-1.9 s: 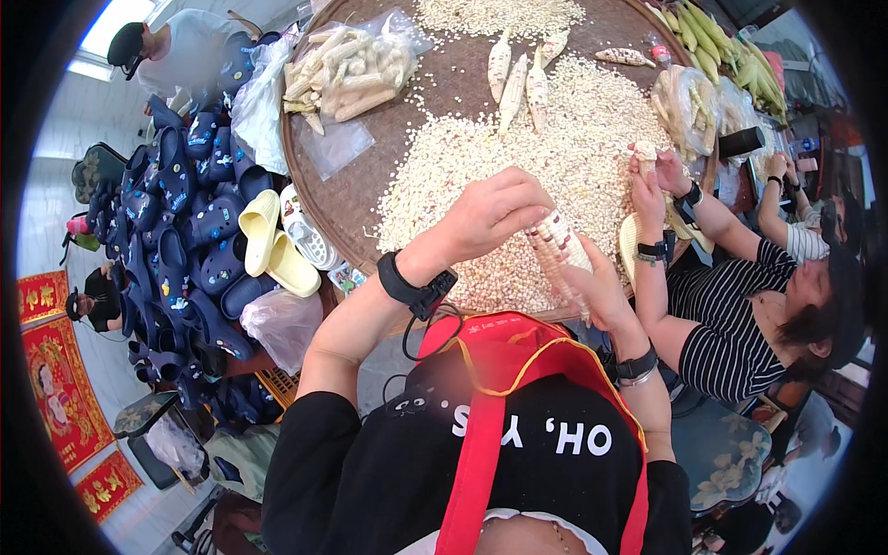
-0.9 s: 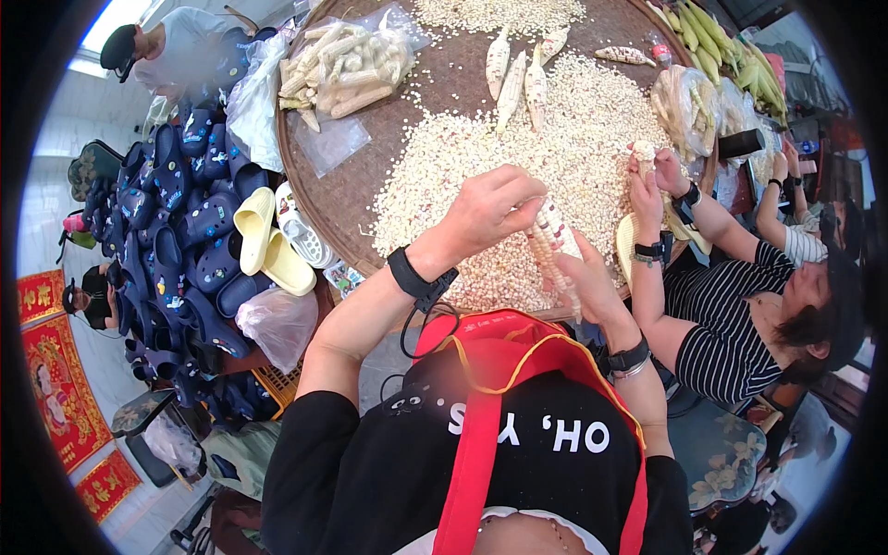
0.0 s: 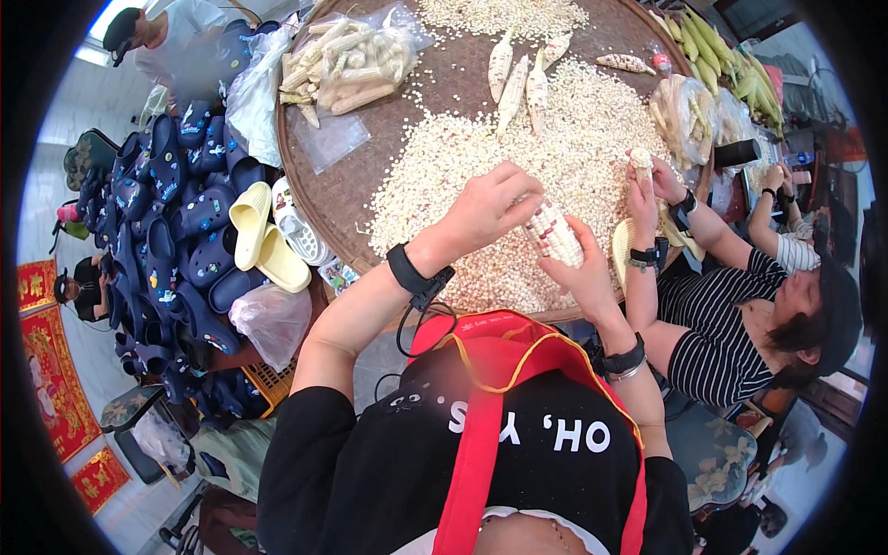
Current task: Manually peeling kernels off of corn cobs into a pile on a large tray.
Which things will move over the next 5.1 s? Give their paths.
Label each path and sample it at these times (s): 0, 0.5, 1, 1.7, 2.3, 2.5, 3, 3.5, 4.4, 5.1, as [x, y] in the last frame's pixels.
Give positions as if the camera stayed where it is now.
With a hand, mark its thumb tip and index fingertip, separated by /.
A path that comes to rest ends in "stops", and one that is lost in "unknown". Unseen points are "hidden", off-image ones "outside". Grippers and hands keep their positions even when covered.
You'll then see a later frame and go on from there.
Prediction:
left hand: [534, 201]/[538, 190] [517, 205]/[529, 191] [530, 197]/[539, 178] [526, 197]/[535, 190] [522, 190]/[527, 184] [526, 196]/[533, 190] [529, 203]/[533, 197] [527, 194]/[536, 190] [534, 216]/[539, 194] [535, 224]/[537, 208]
right hand: [540, 261]/[558, 219] [548, 249]/[561, 214] [540, 256]/[556, 217] [533, 262]/[556, 218] [538, 260]/[560, 213] [530, 269]/[542, 227] unknown

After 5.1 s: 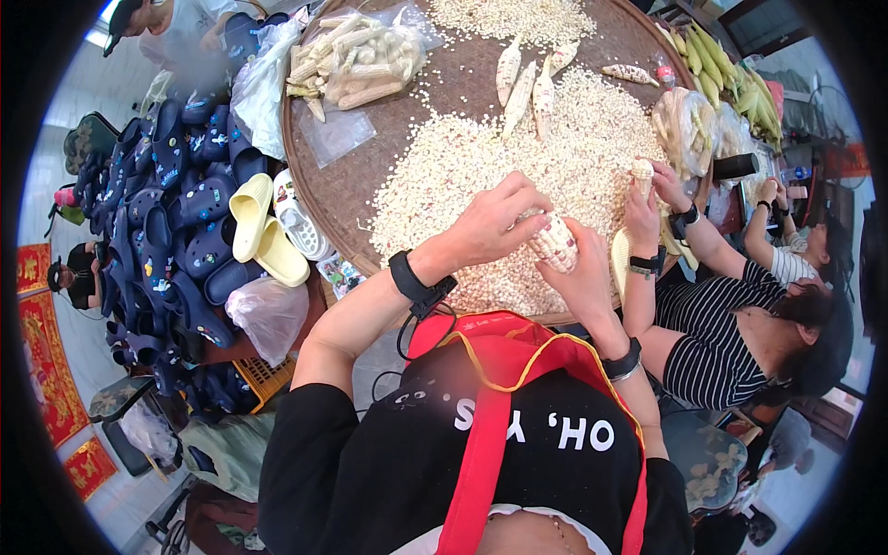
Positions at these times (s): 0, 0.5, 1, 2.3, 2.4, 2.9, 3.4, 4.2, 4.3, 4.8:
white corn cob with purple speckles: [549, 239] [548, 232] [538, 230] [535, 220] [535, 223] [542, 234] [556, 233] stops
left hand: [543, 224]/[545, 209] [529, 205]/[539, 205] [530, 207]/[524, 202] [521, 197]/[518, 185] [519, 196]/[516, 183] [528, 184]/[531, 174] [551, 206]/[553, 189] stops
right hand: [543, 263]/[563, 219] [544, 260]/[563, 216] [538, 258]/[559, 218] [530, 261]/[558, 219] [532, 267]/[557, 223] [551, 276]/[548, 237] [549, 274]/[566, 227] [549, 269]/[565, 228] [549, 270]/[564, 230] [548, 268]/[571, 225]

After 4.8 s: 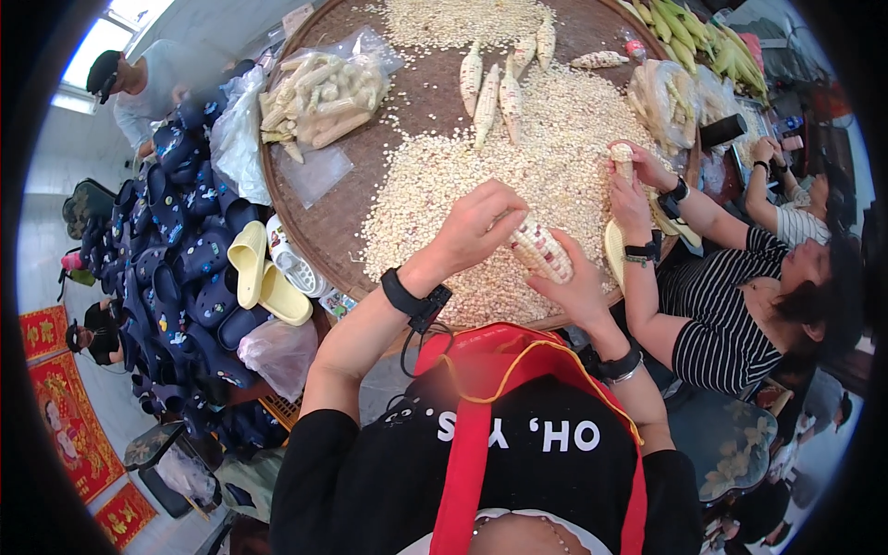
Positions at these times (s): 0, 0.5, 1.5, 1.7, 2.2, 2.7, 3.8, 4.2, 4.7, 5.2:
white corn cob with purple speckles: [537, 247] [539, 245] [535, 240] [533, 240] [529, 242] [542, 225] [540, 234] [544, 243] [536, 247] [541, 242]
left hand: [518, 215]/[522, 209] [513, 214]/[521, 207] [524, 215]/[517, 203] [521, 217]/[515, 205] [503, 212]/[508, 208] [514, 215]/[512, 206] [512, 206]/[524, 199] [538, 223]/[536, 208] [523, 221]/[521, 214] [510, 216]/[522, 217]
right hand: [531, 281]/[551, 232] [531, 279]/[551, 228] [533, 274]/[551, 234] [532, 272]/[549, 234] [537, 267]/[538, 237] [546, 268]/[559, 229] [536, 274]/[553, 228] [534, 275]/[556, 233] stops

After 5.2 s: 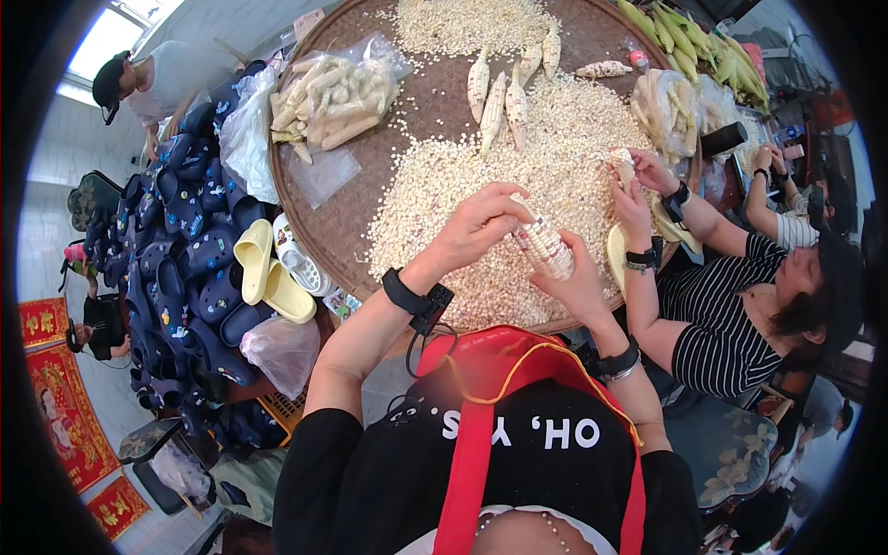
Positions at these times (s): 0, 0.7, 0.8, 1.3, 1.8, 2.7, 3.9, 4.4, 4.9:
left hand: [512, 216]/[524, 218] [525, 219]/[531, 213] [520, 223]/[532, 212] [527, 225]/[529, 208] [507, 222]/[519, 218] [525, 229]/[530, 218] [527, 212]/[521, 202] [519, 219]/[516, 213] [525, 223]/[526, 212]

